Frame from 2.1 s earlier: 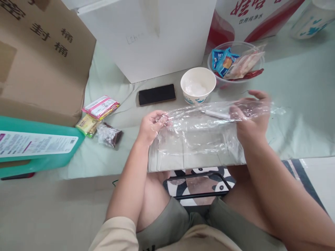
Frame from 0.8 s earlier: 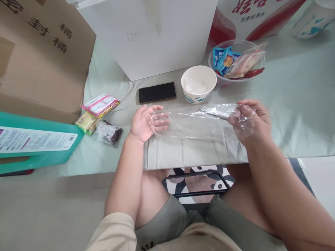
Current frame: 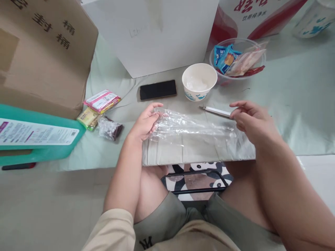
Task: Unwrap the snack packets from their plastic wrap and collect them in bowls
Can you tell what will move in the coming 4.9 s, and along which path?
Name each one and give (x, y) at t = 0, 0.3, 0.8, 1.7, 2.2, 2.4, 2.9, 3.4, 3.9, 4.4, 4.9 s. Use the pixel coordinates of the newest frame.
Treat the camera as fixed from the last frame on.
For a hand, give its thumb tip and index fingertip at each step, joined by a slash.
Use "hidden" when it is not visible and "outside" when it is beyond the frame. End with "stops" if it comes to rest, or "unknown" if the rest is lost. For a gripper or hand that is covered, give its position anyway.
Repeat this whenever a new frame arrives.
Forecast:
clear plastic wrap sheet: (194, 131) (187, 154) (188, 120) (187, 120) (193, 130) (190, 127) (186, 123) (189, 125) (190, 116) (187, 120) (172, 89)
left hand: (162, 116)/(163, 107) (172, 126)/(175, 115) (156, 104)/(167, 106) (184, 127)/(183, 122) (172, 115)/(176, 124) (178, 123)/(175, 122) (183, 122)/(182, 119) (172, 116)/(174, 122) (174, 118)/(170, 112) (189, 123)/(187, 113) (174, 92)/(170, 93)
right hand: (231, 114)/(231, 106) (200, 131)/(196, 123) (193, 122)/(196, 123) (198, 123)/(194, 120) (209, 118)/(210, 119) (202, 117)/(207, 104) (193, 125)/(193, 125) (204, 118)/(201, 122) (193, 125)/(199, 125) (190, 124)/(193, 115) (202, 121)/(199, 120)

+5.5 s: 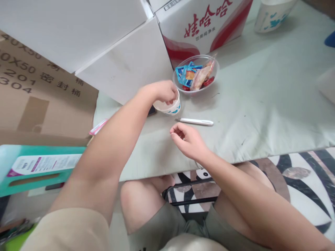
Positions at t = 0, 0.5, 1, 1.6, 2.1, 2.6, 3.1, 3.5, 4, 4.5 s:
clear plastic wrap sheet: (154, 110) (166, 106) stops
clear plastic wrap sheet: (106, 153) (106, 153) (146, 135) (153, 142) (152, 139) (143, 136) (162, 145) stops
dark brown snack packets: (108, 154) (110, 155) (145, 140) (151, 144) (153, 140) (145, 136) (163, 145) stops
white utility knife: (195, 121) (195, 121) (195, 121) (184, 124) (167, 137) (166, 138) (188, 125) (195, 125) stops
left hand: (171, 103)/(175, 101) (121, 157)/(112, 150) (136, 140)/(144, 136) (153, 146)/(151, 135) (158, 144)/(150, 128) (143, 138)/(140, 129) (153, 141)/(150, 136) (163, 147)/(162, 142) (163, 149)/(161, 144) (154, 143)/(153, 142)
right hand: (173, 136)/(171, 137) (158, 147)/(159, 148) (182, 130)/(182, 126) (185, 132)/(185, 130) (165, 142)/(167, 143) (167, 143)/(173, 151) (189, 129)/(189, 127) (170, 145)/(168, 135) (172, 147)/(174, 147) (184, 141)/(178, 139)

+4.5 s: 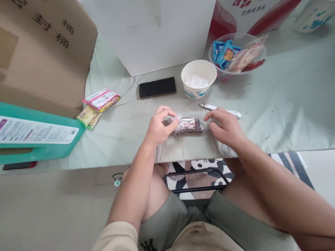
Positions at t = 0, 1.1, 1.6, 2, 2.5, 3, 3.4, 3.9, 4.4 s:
clear plastic wrap sheet: (187, 125) (180, 138) (178, 142) (176, 140) (171, 140) (180, 130) (186, 117) (185, 119) (185, 122)
dark brown snack packets: (188, 125) (180, 138) (180, 138) (180, 138) (177, 136) (197, 118) (260, 36) (237, 52) (237, 52)
left hand: (178, 122)/(176, 121) (155, 147)/(160, 146) (149, 150)/(150, 150) (152, 137)/(144, 129) (168, 130)/(159, 137) (166, 122)/(155, 129) (165, 109)/(155, 115) (167, 117)/(157, 123) (158, 118)/(149, 126)
right hand: (212, 124)/(204, 122) (211, 142)/(208, 145) (205, 143)/(196, 132) (205, 129)/(201, 122) (181, 143)/(171, 129) (200, 127)/(195, 111) (258, 38)/(266, 22) (209, 114)/(213, 100) (230, 98)/(228, 95)

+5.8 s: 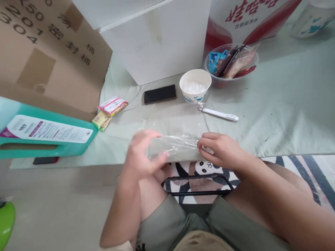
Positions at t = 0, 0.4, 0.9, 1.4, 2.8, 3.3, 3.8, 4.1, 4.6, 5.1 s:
clear plastic wrap sheet: (176, 138) (176, 138) (174, 138) (176, 131) (178, 130) (183, 146) (180, 151) (177, 144) (178, 136) (169, 137)
left hand: (159, 146)/(160, 132) (154, 160)/(165, 155) (140, 143)/(143, 146) (143, 130)/(144, 135) (183, 156)/(179, 137) (191, 161)/(195, 156) (179, 162)/(183, 164) (174, 157)/(178, 162) (165, 143)/(164, 154) (158, 145)/(156, 146)
right hand: (202, 148)/(201, 151) (202, 162)/(206, 170) (208, 164)/(194, 145) (213, 118)/(211, 116) (184, 159)/(182, 140) (211, 139)/(203, 131) (193, 152)/(195, 155) (192, 142)/(195, 148) (198, 128)/(199, 118) (179, 161)/(174, 147)

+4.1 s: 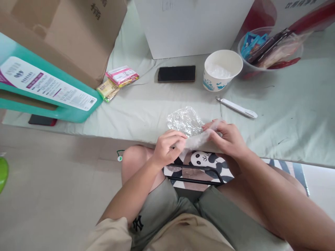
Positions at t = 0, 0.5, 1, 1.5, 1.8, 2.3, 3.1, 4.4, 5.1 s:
clear plastic wrap sheet: (188, 128) (189, 122) (179, 121) (190, 123) (188, 129) (188, 131) (193, 127) (221, 114) (225, 81)
left hand: (184, 141)/(186, 147) (173, 126)/(171, 137) (165, 128)/(163, 128) (183, 143)/(189, 134) (179, 141)/(181, 132) (188, 138)/(191, 127) (183, 131)/(182, 122) (218, 110)/(210, 108) (212, 73)/(213, 73)
right hand: (206, 130)/(206, 136) (214, 116)/(217, 106) (184, 147)/(181, 133) (190, 145)/(187, 136) (194, 146)/(192, 135) (194, 146)/(193, 140) (203, 125)/(203, 118) (224, 110)/(218, 106) (227, 105)/(221, 105)

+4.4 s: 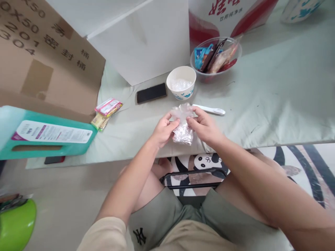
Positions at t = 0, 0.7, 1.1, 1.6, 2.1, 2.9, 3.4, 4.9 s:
clear plastic wrap sheet: (183, 124) (179, 88) (176, 68) stops
white utility knife: (209, 109) (209, 109) (209, 109) (209, 109) (209, 109) (209, 109) (189, 113) (197, 106)
pink and yellow wrapped snack packets: (109, 107) (109, 107) (109, 107) (109, 107) (114, 97) (168, 110) (158, 105) (169, 125)
left hand: (181, 120)/(179, 118) (177, 87)/(180, 87) (143, 92)/(140, 103) (105, 114)/(103, 127) (101, 118)/(96, 130) (167, 114)/(164, 102) (158, 109)/(158, 101) (163, 123)/(165, 120)
right hand: (184, 120)/(181, 116) (187, 114)/(184, 115) (180, 121)/(179, 122) (131, 117)/(127, 113) (111, 108)/(110, 103) (196, 111)/(198, 103) (188, 116)/(188, 118) (172, 127)/(172, 121)

